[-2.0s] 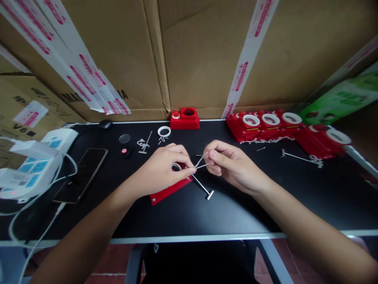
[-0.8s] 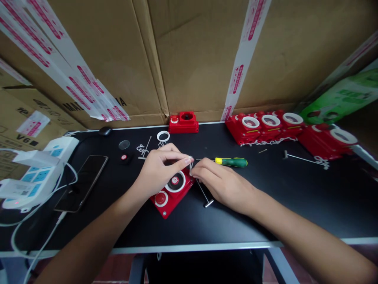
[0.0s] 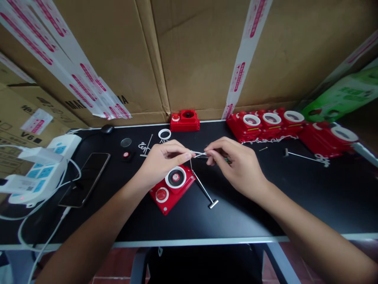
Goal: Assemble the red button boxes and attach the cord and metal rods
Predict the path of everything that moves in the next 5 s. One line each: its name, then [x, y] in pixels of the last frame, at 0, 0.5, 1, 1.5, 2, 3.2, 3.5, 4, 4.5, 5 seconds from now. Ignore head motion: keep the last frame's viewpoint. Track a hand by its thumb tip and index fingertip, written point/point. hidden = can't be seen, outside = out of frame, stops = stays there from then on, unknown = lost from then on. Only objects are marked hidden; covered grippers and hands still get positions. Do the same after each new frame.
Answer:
white cord: [196, 155] [200, 175] [198, 165] [196, 163] [198, 171] [197, 167] stops
left hand: [193, 157]/[195, 157] [198, 174]/[197, 179] [197, 173]/[196, 179] [196, 160]/[198, 162] [200, 171]/[199, 175] [200, 169]/[199, 171] [197, 167]/[198, 169] [197, 167]/[195, 171] [197, 167]/[195, 166] [197, 166]/[196, 164]
right hand: [210, 153]/[206, 154] [218, 144]/[215, 146] [203, 162]/[202, 166] [198, 174]/[199, 179] [202, 165]/[198, 168] [198, 163]/[197, 163] [200, 166]/[196, 166] [200, 167]/[198, 170] [195, 164]/[199, 171] [196, 163]/[198, 166]

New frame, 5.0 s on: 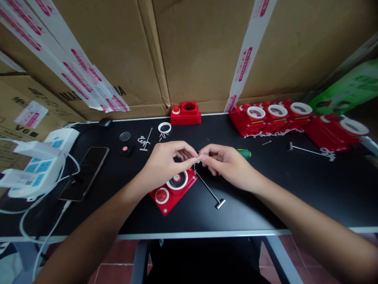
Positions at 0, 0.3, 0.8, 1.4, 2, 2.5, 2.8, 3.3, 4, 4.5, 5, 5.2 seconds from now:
left hand: [198, 161]/[197, 158] [201, 162]/[196, 158] [200, 164]/[196, 157] [201, 160]/[196, 161] [199, 162]/[192, 165] [198, 163]/[192, 168] [197, 163]/[190, 168] [201, 161]/[198, 164] [198, 167]/[194, 171] stops
right hand: [197, 157]/[199, 160] [198, 162]/[198, 158] [199, 156]/[201, 157] [198, 155]/[200, 156] [200, 154]/[200, 156] [201, 151]/[202, 155] [202, 151]/[204, 155] [203, 149]/[205, 153] [201, 150]/[207, 160] [199, 155]/[197, 154] [199, 155]/[201, 158] [200, 155]/[204, 159]

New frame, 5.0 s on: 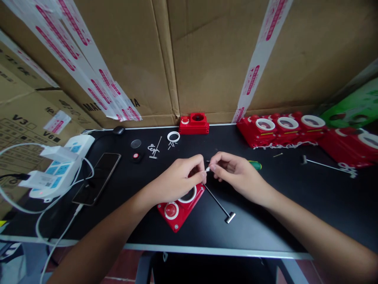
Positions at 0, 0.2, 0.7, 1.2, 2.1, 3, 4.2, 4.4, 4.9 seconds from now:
assembled red button box: [182, 203] [182, 203] [182, 203] [182, 203] [184, 193] [153, 205] [235, 142] [232, 136] [240, 142]
white cord: [207, 170] [208, 170] [209, 169] [210, 168] [208, 173] [207, 192] [255, 183] [242, 177] [241, 180]
T-shaped metal rod: [219, 203] [219, 203] [219, 203] [219, 203] [219, 203] [230, 201] [279, 203] [265, 198] [265, 200]
left hand: [206, 174]/[204, 179] [207, 176]/[203, 180] [207, 176]/[202, 181] [207, 176]/[200, 182] [193, 206]/[181, 179] [144, 222]/[133, 196] [219, 137]/[235, 125] [219, 130]/[234, 121] [246, 148]/[239, 124]
right hand: [209, 165]/[211, 169] [210, 166]/[213, 169] [212, 160]/[214, 167] [214, 158]/[214, 165] [219, 182]/[224, 181] [237, 213]/[245, 224] [298, 222]/[278, 211] [284, 214]/[269, 203] [285, 216]/[271, 201]

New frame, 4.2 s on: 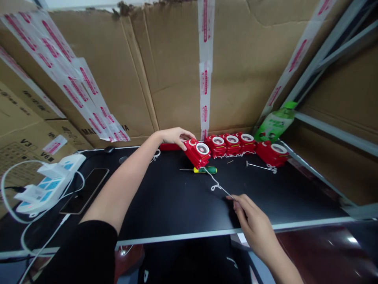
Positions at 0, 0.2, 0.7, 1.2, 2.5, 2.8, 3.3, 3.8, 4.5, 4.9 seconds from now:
white cord: [214, 181] [207, 180] [207, 182] [205, 157] [210, 159] stops
T-shaped metal rod: [226, 192] [220, 191] [218, 192] [207, 147] hidden hidden hidden hidden hidden hidden
white cord: [139, 162] [139, 162] [139, 162] [139, 162] [139, 162] [139, 165] [129, 161] [121, 158] [120, 156] [117, 163]
left hand: [186, 149]/[197, 141] [188, 145]/[199, 138] [207, 157]/[203, 140] [197, 153]/[197, 137] [130, 159]/[136, 157] [136, 163]/[142, 163] [127, 153]/[130, 151] [117, 150]/[117, 146] [115, 147]/[114, 147] [104, 143]/[108, 154]
right hand: [236, 203]/[228, 199] [230, 201]/[223, 196] [230, 201]/[222, 192] [214, 140]/[208, 142] [232, 190]/[229, 184] [232, 189]/[229, 184] [231, 189]/[229, 184] [231, 189]/[229, 185] [231, 189]/[230, 185] [228, 185]/[225, 182]

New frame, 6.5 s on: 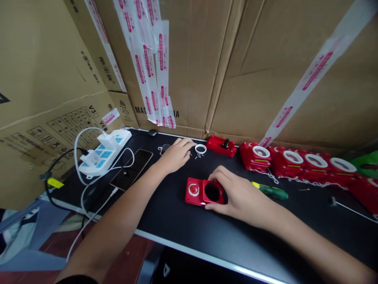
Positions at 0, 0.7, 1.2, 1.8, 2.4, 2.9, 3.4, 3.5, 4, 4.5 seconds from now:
red box cover with round hole: [205, 192] [206, 198] [208, 191] [214, 185] stops
white plastic ring: [201, 148] [202, 149] [204, 143] [220, 173] [219, 179] stops
left hand: [189, 152]/[198, 147] [190, 156]/[200, 155] [194, 154]/[206, 154] [213, 181]/[221, 183] [210, 181]/[218, 174] [214, 185]/[218, 175] stops
right hand: [208, 207]/[211, 186] [210, 212]/[211, 190] [211, 202]/[212, 181] [223, 183]/[222, 162] [222, 186]/[223, 167] [223, 185]/[219, 172] [224, 184]/[218, 172] stops

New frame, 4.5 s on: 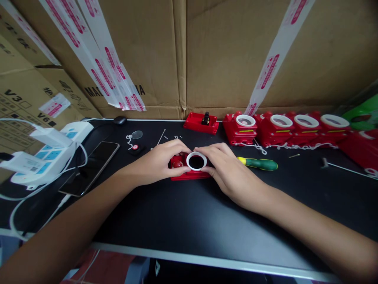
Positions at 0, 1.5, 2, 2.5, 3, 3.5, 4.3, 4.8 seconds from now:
red box cover with round hole: [190, 166] [189, 167] [190, 167] [191, 167] [192, 172] stops
white plastic ring: [197, 161] [195, 163] [196, 163] [196, 163] [199, 169] stops
left hand: [190, 169]/[193, 157] [194, 178]/[195, 157] [193, 177]/[193, 156] [194, 179]/[195, 158] [194, 186]/[194, 163] [192, 189]/[190, 161] [194, 189]/[190, 165] [195, 189]/[189, 164]
right hand: [204, 166]/[193, 152] [203, 172]/[197, 155] [214, 161]/[207, 151] [209, 163]/[206, 149] [200, 179]/[197, 152] [206, 184]/[195, 154] [203, 182]/[195, 157] [199, 182]/[196, 153]

